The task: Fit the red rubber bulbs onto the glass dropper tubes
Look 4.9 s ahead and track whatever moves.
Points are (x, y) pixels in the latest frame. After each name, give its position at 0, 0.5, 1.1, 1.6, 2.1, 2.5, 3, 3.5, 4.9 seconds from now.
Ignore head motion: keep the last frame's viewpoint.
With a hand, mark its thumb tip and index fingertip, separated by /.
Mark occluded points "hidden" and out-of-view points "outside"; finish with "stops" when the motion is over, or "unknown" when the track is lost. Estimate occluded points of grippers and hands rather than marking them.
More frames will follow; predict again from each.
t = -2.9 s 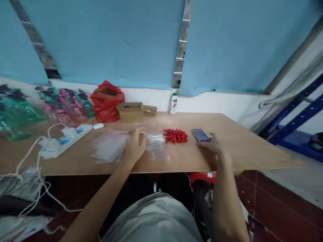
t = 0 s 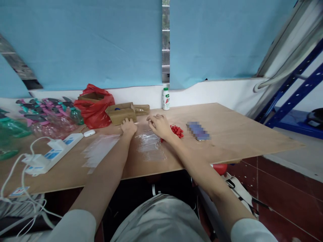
left hand: (135, 123)/(132, 121) (140, 125)/(138, 123) (146, 130)/(149, 131) (138, 132)/(142, 130) (141, 131)/(147, 129) (136, 130)/(142, 125) (139, 128)/(141, 128) (148, 128)/(150, 128) (139, 123)/(139, 122)
right hand: (149, 122)/(147, 122) (150, 122)/(148, 122) (150, 123)/(147, 123) (151, 122)/(148, 123) (151, 122)/(148, 123) (151, 122)/(148, 123) (151, 123)/(148, 123) (150, 122)/(148, 123) (161, 125)/(160, 124)

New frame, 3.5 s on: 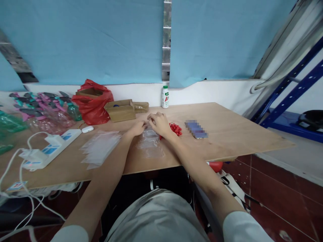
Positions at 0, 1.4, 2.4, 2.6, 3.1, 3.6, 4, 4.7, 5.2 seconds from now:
red rubber bulb: hidden hidden (152, 115) (151, 115) (152, 115) (152, 116) (152, 115) (150, 132) (148, 132)
glass dropper tube: hidden hidden (145, 115) (145, 115) (146, 116) (146, 117) (146, 117) (143, 133) (142, 133)
left hand: (147, 125)/(149, 126) (138, 120)/(138, 120) (147, 115)/(149, 118) (147, 115)/(150, 117) (148, 116)/(151, 116) (149, 117)/(152, 116) (149, 117)/(152, 117) (145, 133)/(151, 135) (144, 134)/(148, 132)
right hand: (150, 120)/(148, 120) (160, 123)/(159, 122) (150, 114)/(149, 114) (150, 114)/(149, 114) (151, 115)/(148, 115) (151, 115)/(149, 116) (151, 115)/(150, 116) (149, 132)/(147, 131) (148, 132)/(146, 131)

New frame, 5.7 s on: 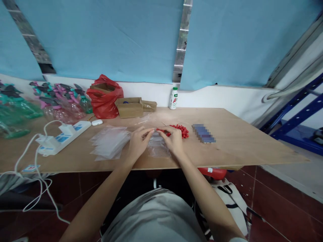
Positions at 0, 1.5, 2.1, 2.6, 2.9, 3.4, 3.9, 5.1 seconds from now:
left hand: (153, 131)/(155, 130) (154, 132)/(157, 134) (154, 134)/(157, 134) (153, 132)/(156, 136) stops

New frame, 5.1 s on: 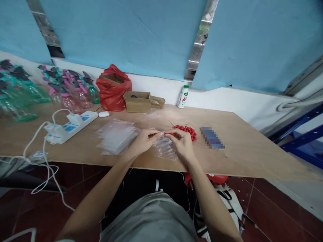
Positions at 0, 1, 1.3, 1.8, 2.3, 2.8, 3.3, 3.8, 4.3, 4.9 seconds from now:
glass dropper tube: (160, 134) (160, 135) (161, 134) (162, 129) (156, 130) (156, 131) (155, 132) (154, 130) (154, 133) (154, 133)
left hand: (162, 134)/(165, 138) (162, 134)/(165, 138) (163, 135)/(163, 135) (157, 126)/(160, 130) (139, 117)/(150, 130) (142, 122)/(146, 131) (141, 123)/(145, 132) (138, 122)/(143, 130) stops
right hand: (166, 135)/(164, 133) (165, 136)/(164, 134) (167, 137)/(166, 131) (173, 131)/(173, 128) (165, 136)/(165, 133) (165, 136)/(166, 134) (165, 136)/(164, 136) (164, 136)/(163, 132) (163, 138)/(164, 135) (163, 139)/(163, 134)

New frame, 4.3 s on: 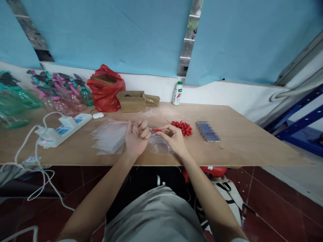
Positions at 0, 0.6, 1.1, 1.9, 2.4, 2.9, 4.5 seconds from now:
left hand: (131, 120)/(137, 127) (131, 120)/(137, 128) (132, 121)/(135, 129) (133, 121)/(138, 130) (134, 123)/(138, 131) (132, 122)/(139, 128) (138, 118)/(143, 127)

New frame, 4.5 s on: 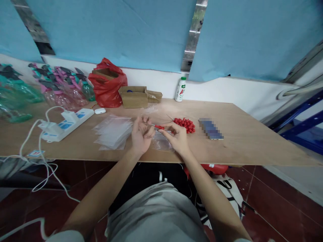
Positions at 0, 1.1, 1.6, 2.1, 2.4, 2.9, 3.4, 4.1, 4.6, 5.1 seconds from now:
left hand: (140, 113)/(145, 122) (148, 122)/(145, 118) (152, 127)/(152, 122) (151, 126)/(151, 122) (151, 126)/(152, 122) (151, 127)/(151, 122) (150, 128)/(147, 123) (151, 129)/(149, 123) (148, 125)/(148, 117) (143, 124)/(148, 124)
right hand: (159, 130)/(159, 127) (164, 117)/(163, 117) (158, 114)/(155, 112) (145, 109)/(146, 107) (146, 110)/(147, 110) (151, 115)/(149, 116) (154, 120)/(153, 121) (144, 113)/(142, 113) (158, 119)/(155, 119) (160, 121)/(159, 120)

